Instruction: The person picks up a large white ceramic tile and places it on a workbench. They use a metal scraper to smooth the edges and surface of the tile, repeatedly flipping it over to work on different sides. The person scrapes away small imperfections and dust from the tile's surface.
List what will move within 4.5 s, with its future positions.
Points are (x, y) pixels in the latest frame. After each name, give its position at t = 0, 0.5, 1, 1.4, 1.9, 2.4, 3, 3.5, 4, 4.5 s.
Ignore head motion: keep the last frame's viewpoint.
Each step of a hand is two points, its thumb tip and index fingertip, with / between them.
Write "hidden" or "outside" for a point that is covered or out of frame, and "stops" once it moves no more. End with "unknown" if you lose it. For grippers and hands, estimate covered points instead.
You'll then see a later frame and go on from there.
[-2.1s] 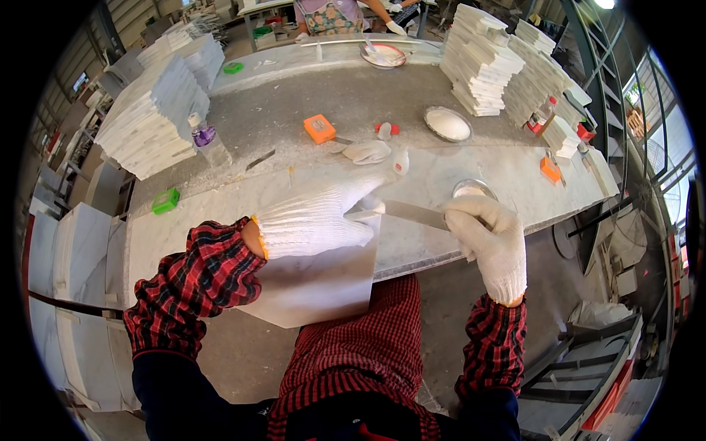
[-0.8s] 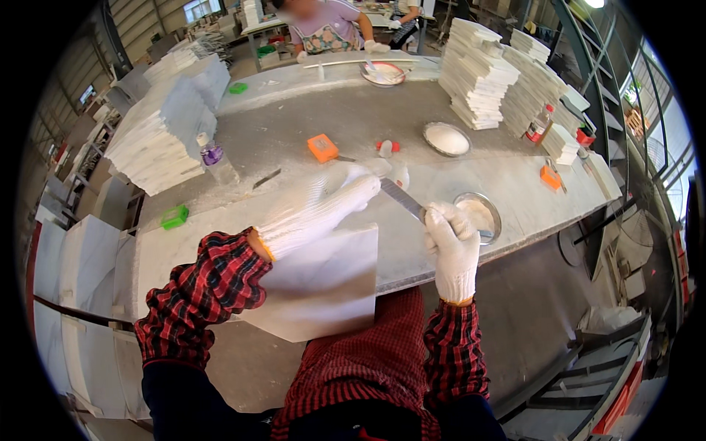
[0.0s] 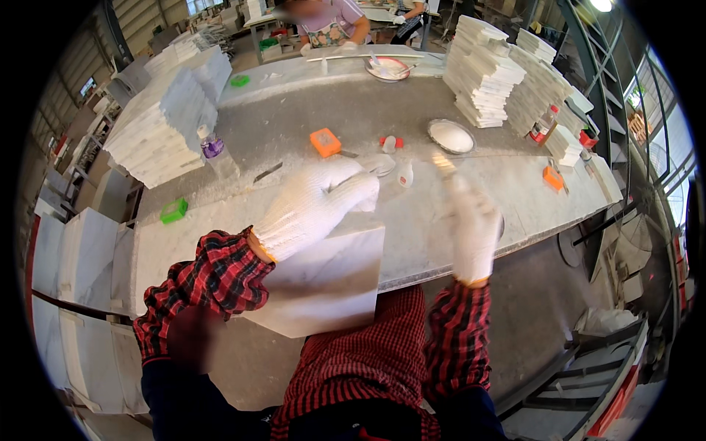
flat metal scraper blade: (447, 171) (389, 209) (367, 221) (365, 222) (372, 222) (373, 221) (379, 219) stops
left hand: (370, 185)/(367, 196) (359, 155)/(363, 139) (361, 161)/(370, 142) (367, 178)/(368, 147) (344, 249)/(392, 176) (341, 239)/(393, 182) (334, 249)/(380, 195) (328, 254)/(376, 204) (340, 235)/(397, 184) (333, 249)/(372, 203)
right hand: (451, 184)/(440, 195) (413, 194)/(394, 193) (384, 199)/(370, 205) (385, 202)/(372, 204) (391, 204)/(384, 207) (394, 207)/(381, 203) (398, 209)/(389, 203) (399, 212)/(393, 202) (398, 207)/(392, 206) (395, 215)/(384, 207)

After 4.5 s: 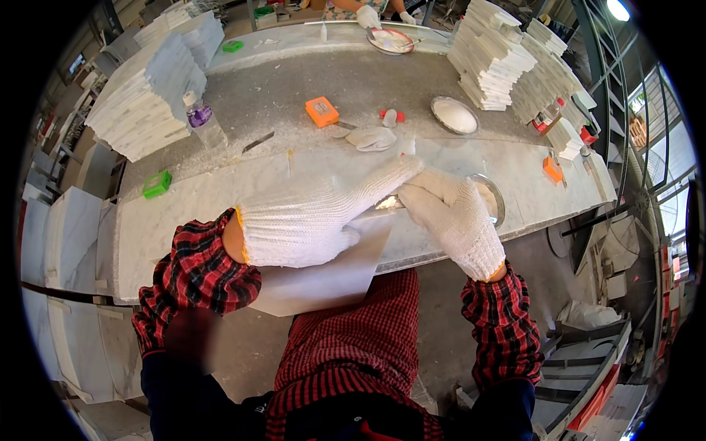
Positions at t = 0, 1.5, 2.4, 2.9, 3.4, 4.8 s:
large white marbled tile: (306, 270) (311, 267) (311, 271) (315, 269) (311, 268) (302, 253)
flat metal scraper blade: (386, 203) (370, 206) (407, 203) (401, 202) (412, 185) hidden
left hand: (332, 231)/(378, 182) (342, 88)/(352, 71) (352, 97)/(362, 84) (355, 100)/(368, 93) (372, 107)/(380, 92) (263, 298)/(262, 288)
right hand: (406, 198)/(393, 188) (403, 192)/(386, 195) (418, 218)/(409, 210) (408, 214)/(404, 213) (387, 252)/(400, 180) (359, 243)/(353, 213)

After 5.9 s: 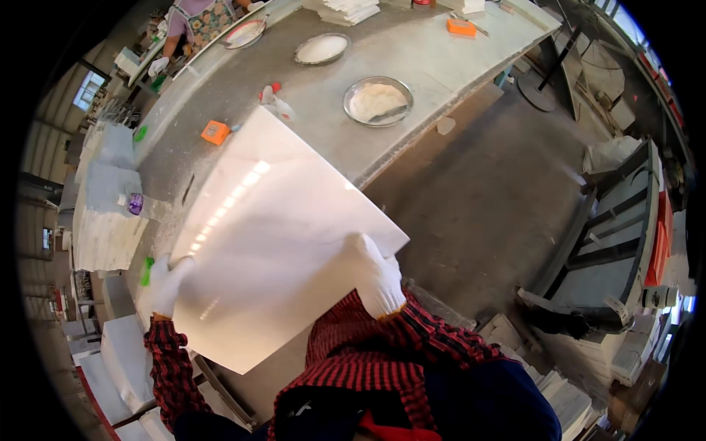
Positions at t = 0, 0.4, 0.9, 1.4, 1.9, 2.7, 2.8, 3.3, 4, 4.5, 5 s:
large white marbled tile: (276, 237) (288, 251) (291, 256) (283, 247) (239, 245) (231, 250) (233, 248) (237, 248) (235, 248) (237, 247) (242, 240)
flat metal scraper blade: hidden hidden hidden hidden hidden (333, 245) (334, 245) (333, 254) (336, 258) (390, 246) (436, 236)
left hand: (185, 262)/(182, 259) (212, 247)/(203, 250) (222, 245)/(204, 236) (294, 302)/(276, 258) (264, 295)/(268, 265) (315, 178)/(306, 160) (315, 178)/(308, 159) (312, 178)/(307, 158) (314, 177)/(309, 158) (314, 176)/(307, 156) (346, 211)/(328, 179)
right hand: (358, 239)/(357, 231) (369, 238)/(364, 235) (367, 243)/(362, 236) (361, 233)/(354, 233) (331, 231)/(334, 222) (342, 236)/(338, 258) (343, 235)/(338, 257) (340, 249)/(339, 264) (343, 250)/(339, 266) (374, 250)/(375, 272) (425, 253)/(430, 239)

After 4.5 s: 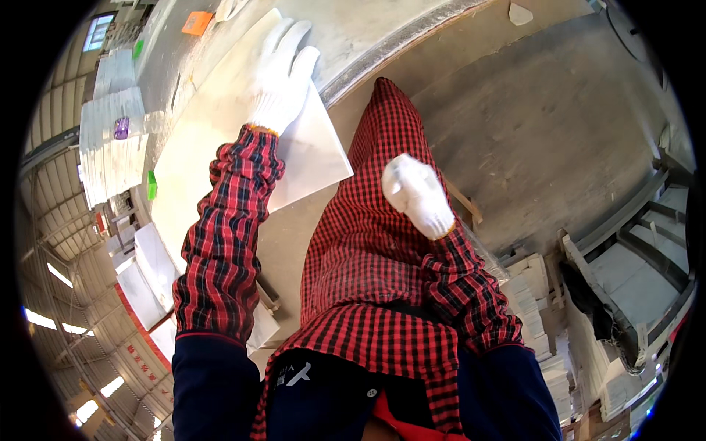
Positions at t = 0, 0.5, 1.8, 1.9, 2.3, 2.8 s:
large white marbled tile: (237, 143) (240, 135) (249, 137) stops
flat metal scraper blade: (420, 157) (491, 155) (451, 129) (440, 133) (517, 87) outside
left hand: (311, 51)/(303, 26) (358, 99)/(331, 55) (413, 162)/(428, 163) (423, 169)/(435, 178) (414, 188)/(420, 201) (322, 192)/(331, 186)
right hand: (397, 158)/(394, 189) (470, 176)/(482, 156) (428, 152)/(445, 132) (420, 157)/(438, 134) (524, 111)/(525, 92) outside

